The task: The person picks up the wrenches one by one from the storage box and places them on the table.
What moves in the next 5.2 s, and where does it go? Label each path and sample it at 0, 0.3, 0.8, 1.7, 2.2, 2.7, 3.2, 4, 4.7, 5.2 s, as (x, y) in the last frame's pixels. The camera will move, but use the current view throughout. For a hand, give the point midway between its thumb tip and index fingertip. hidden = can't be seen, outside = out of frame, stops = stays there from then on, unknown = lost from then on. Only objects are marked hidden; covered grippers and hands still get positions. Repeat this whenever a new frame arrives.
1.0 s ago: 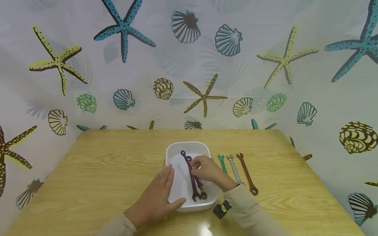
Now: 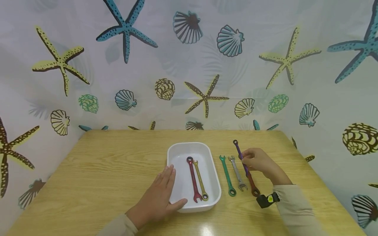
purple wrench: (242, 159) (254, 162) (257, 173) (259, 174) stops
right hand: (240, 156) (252, 160) (255, 171) (259, 171) (259, 172) (258, 170) (244, 157) (207, 157) (197, 167) (199, 172)

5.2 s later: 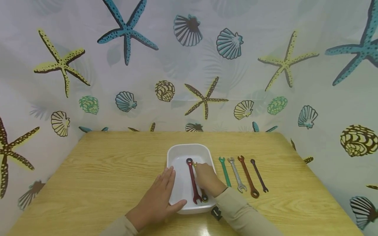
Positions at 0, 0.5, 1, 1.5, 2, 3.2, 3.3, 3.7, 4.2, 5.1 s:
gold wrench: (200, 181) (200, 182) (199, 180) (196, 180) (194, 179) (217, 162) (224, 160) (247, 160) (265, 164) (267, 174)
right hand: (198, 173) (199, 176) (198, 177) (197, 178) (194, 176) (216, 155) (221, 154) (243, 155) (261, 159) (264, 170)

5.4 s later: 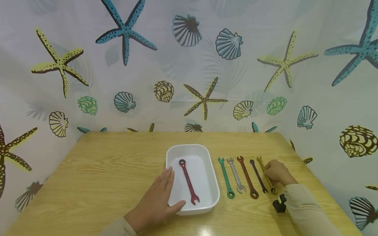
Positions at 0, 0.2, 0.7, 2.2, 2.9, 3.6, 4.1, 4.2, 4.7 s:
right hand: (264, 170) (265, 171) (264, 170) (246, 155) (209, 157) (188, 171) (187, 179) (188, 182) (191, 180)

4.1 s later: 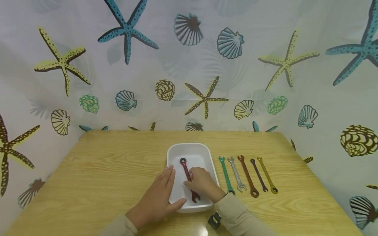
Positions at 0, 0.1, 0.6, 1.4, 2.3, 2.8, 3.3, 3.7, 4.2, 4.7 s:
red wrench: (190, 180) (190, 180) (191, 181) (191, 182) (187, 184) (186, 181) (188, 176) (195, 168) (223, 158) (254, 156)
right hand: (188, 178) (189, 180) (192, 179) (192, 180) (187, 183) (186, 180) (188, 175) (195, 166) (221, 156) (251, 155)

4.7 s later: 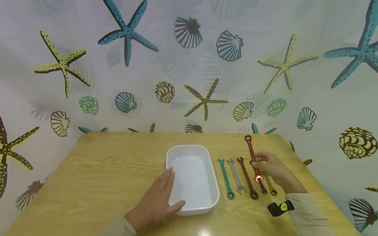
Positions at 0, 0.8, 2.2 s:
red wrench: (253, 158) (272, 170) hidden
right hand: (250, 157) (269, 168) unknown

